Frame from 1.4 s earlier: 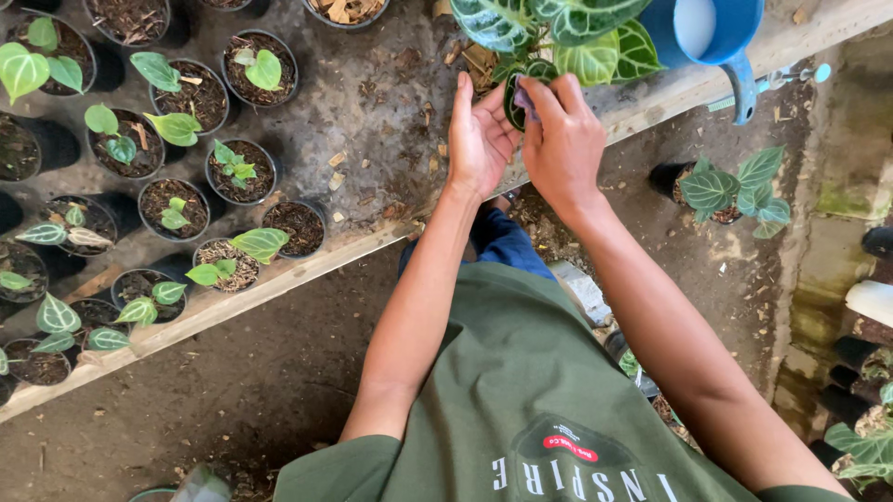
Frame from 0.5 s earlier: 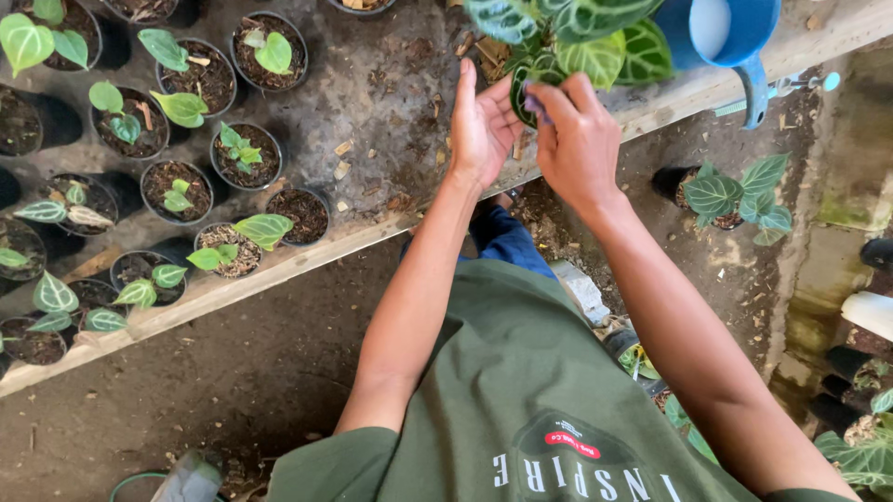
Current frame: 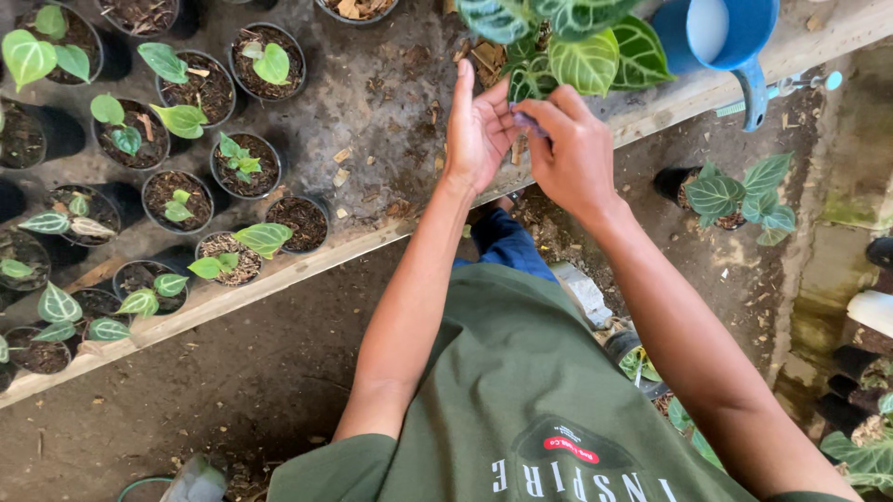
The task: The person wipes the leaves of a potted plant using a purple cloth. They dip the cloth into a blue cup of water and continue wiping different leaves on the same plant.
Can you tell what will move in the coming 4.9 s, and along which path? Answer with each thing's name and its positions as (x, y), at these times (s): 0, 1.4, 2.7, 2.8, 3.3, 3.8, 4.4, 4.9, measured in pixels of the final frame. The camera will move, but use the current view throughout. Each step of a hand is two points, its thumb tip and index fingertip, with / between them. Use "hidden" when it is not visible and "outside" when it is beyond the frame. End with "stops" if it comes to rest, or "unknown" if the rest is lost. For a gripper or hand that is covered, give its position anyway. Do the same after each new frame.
purple cloth: (529, 124) (542, 101) (553, 98) (549, 98) (543, 103) (546, 100) (576, 108) (556, 125)
left hand: (465, 67)/(531, 71) (519, 104)/(501, 62) (524, 98)/(506, 63) (523, 98)/(504, 65) (516, 99)/(499, 67) (515, 101)/(501, 70) (521, 124)/(524, 101) (524, 122)/(533, 103)
right hand: (535, 126)/(524, 105) (533, 90)/(538, 80) (546, 90)/(547, 73) (543, 90)/(544, 75) (537, 99)/(537, 85) (539, 95)/(539, 81) (562, 103)/(561, 91) (550, 120)/(549, 107)

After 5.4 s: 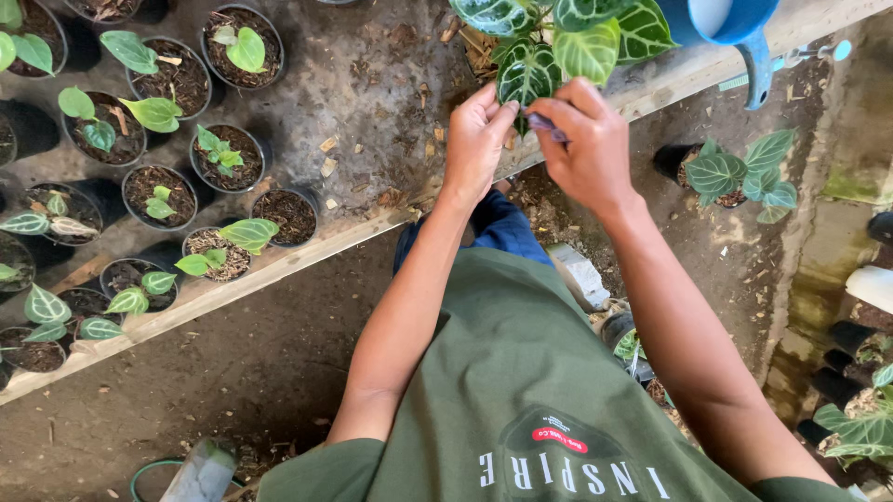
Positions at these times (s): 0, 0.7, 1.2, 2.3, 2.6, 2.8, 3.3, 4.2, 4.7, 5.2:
purple cloth: (547, 127) (562, 123) (557, 124) (560, 114) (566, 116) (558, 132) (563, 132) (572, 126) (549, 113) (541, 133)
left hand: (519, 104)/(527, 81) (518, 104)/(527, 81) (518, 103)/(527, 81) (518, 100)/(530, 79) (528, 124)/(526, 81) (527, 124)/(532, 95) (524, 123)/(532, 98) (529, 100)/(525, 87) (516, 114)/(522, 92) (516, 117)/(523, 98)
right hand: (537, 119)/(534, 108) (550, 117)/(545, 101) (547, 118)/(543, 101) (550, 108)/(547, 94) (555, 112)/(550, 93) (547, 119)/(542, 105) (554, 120)/(549, 105) (553, 121)/(555, 106) (543, 107)/(541, 90) (534, 121)/(528, 105)

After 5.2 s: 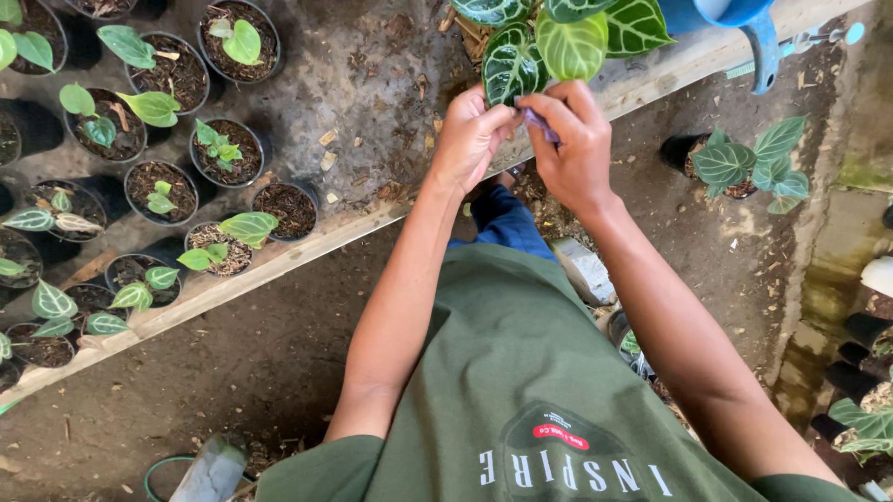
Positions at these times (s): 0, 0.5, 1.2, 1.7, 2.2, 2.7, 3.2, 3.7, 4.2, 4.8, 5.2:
purple cloth: (540, 124) (549, 102) (554, 100) (549, 87) (535, 91) (546, 82) (523, 98) (515, 110) (515, 105) (527, 104) (523, 120)
left hand: (516, 108)/(523, 88) (514, 113)/(524, 92) (511, 101)/(515, 83) (515, 99)/(507, 55) (516, 93)/(520, 80) (506, 98)/(497, 66) (488, 111)/(482, 63) (493, 109)/(483, 59) (497, 115)/(485, 58) (489, 82)/(494, 55) (493, 75)/(503, 52)
right hand: (533, 112)/(526, 95) (546, 97)/(538, 84) (541, 96)/(538, 78) (540, 82)/(540, 61) (535, 88)/(532, 67) (543, 75)/(543, 54) (515, 93)/(510, 75) (508, 101)/(500, 85) (513, 104)/(504, 85) (520, 100)/(512, 78) (516, 114)/(510, 93)

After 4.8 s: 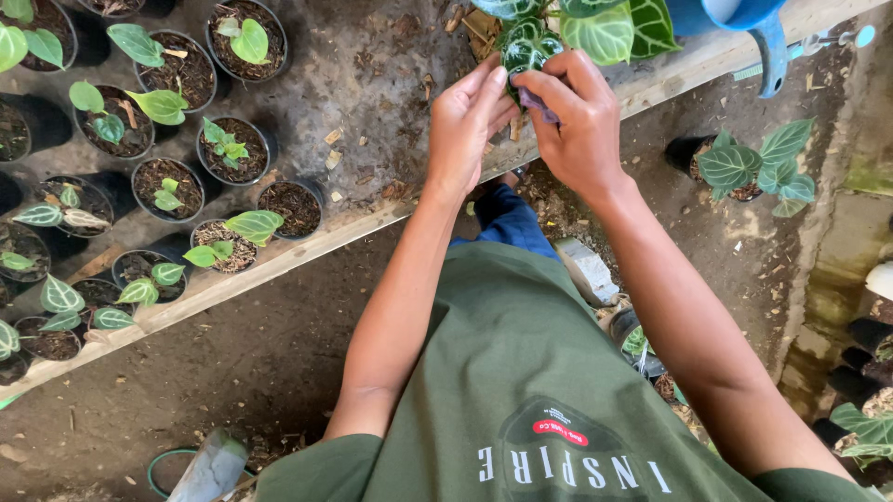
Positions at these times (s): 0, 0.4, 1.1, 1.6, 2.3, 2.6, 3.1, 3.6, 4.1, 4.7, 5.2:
purple cloth: (536, 105) (532, 121) (559, 134) (534, 135) (542, 149) (528, 151) (527, 154) (539, 146) (563, 135) (541, 123) (541, 124)
right hand: (529, 101)/(522, 79) (525, 115)/(519, 94) (546, 122)/(535, 110) (526, 125)/(518, 108) (537, 140)/(526, 122) (523, 143)/(516, 126) (523, 148)/(515, 131) (532, 139)/(522, 123) (553, 129)/(543, 110) (535, 117)/(528, 102) (538, 113)/(530, 95)

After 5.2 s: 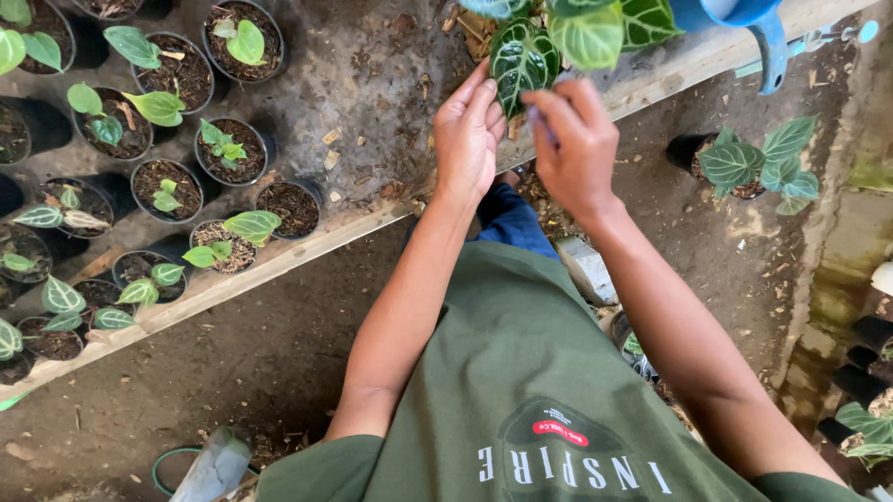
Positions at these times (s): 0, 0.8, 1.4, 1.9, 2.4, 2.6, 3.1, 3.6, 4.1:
purple cloth: (541, 125) (551, 95) (525, 114) (527, 103) (523, 94) (522, 97) (554, 84) (541, 70) (542, 72)
left hand: (489, 88)/(493, 64) (510, 100)/(499, 51) (510, 112)/(505, 48) (511, 110)/(509, 56) (510, 113)/(506, 55) (509, 110)/(507, 49) (514, 94)/(511, 46) (514, 81)/(513, 38) (515, 91)/(513, 44)
right hand: (539, 114)/(530, 96) (541, 87)/(543, 61) (523, 108)/(513, 90) (523, 99)/(514, 81) (519, 85)/(510, 68) (517, 91)/(508, 73) (546, 78)/(545, 58) (532, 65)/(537, 42) (533, 64)/(531, 45)

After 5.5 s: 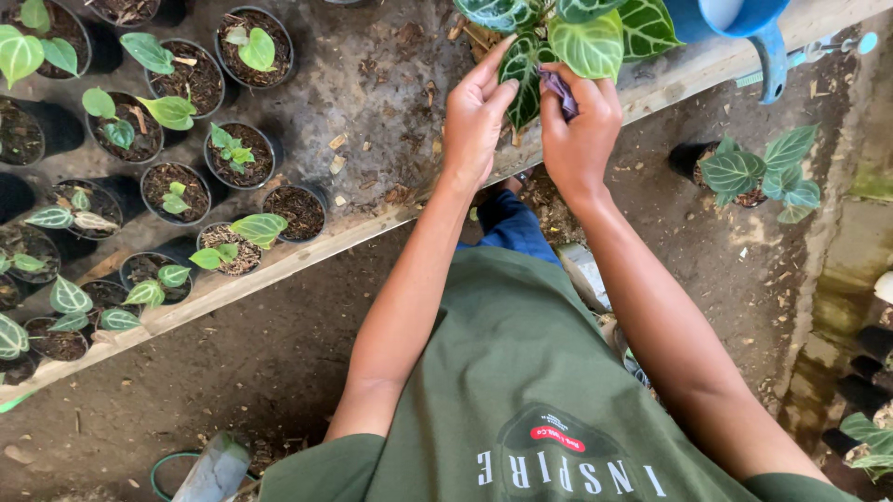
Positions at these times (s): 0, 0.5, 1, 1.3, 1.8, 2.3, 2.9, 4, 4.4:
purple cloth: (558, 91) (549, 82) (552, 64) (553, 60) (551, 59) (536, 82) (541, 70) (567, 70) (544, 78)
left hand: (514, 85)/(509, 37) (522, 85)/(515, 35) (520, 94)/(513, 38) (519, 100)/(514, 34) (517, 99)/(512, 37) (509, 97)/(503, 39) (508, 103)/(510, 39) (526, 90)/(531, 63) (525, 87)/(531, 65)
right hand: (550, 85)/(552, 64) (538, 73)/(549, 60) (542, 57)/(552, 45) (542, 51)/(546, 42) (543, 46)/(549, 34) (524, 77)/(521, 63) (536, 61)/(538, 45) (551, 54)/(554, 46) (538, 70)/(543, 54)

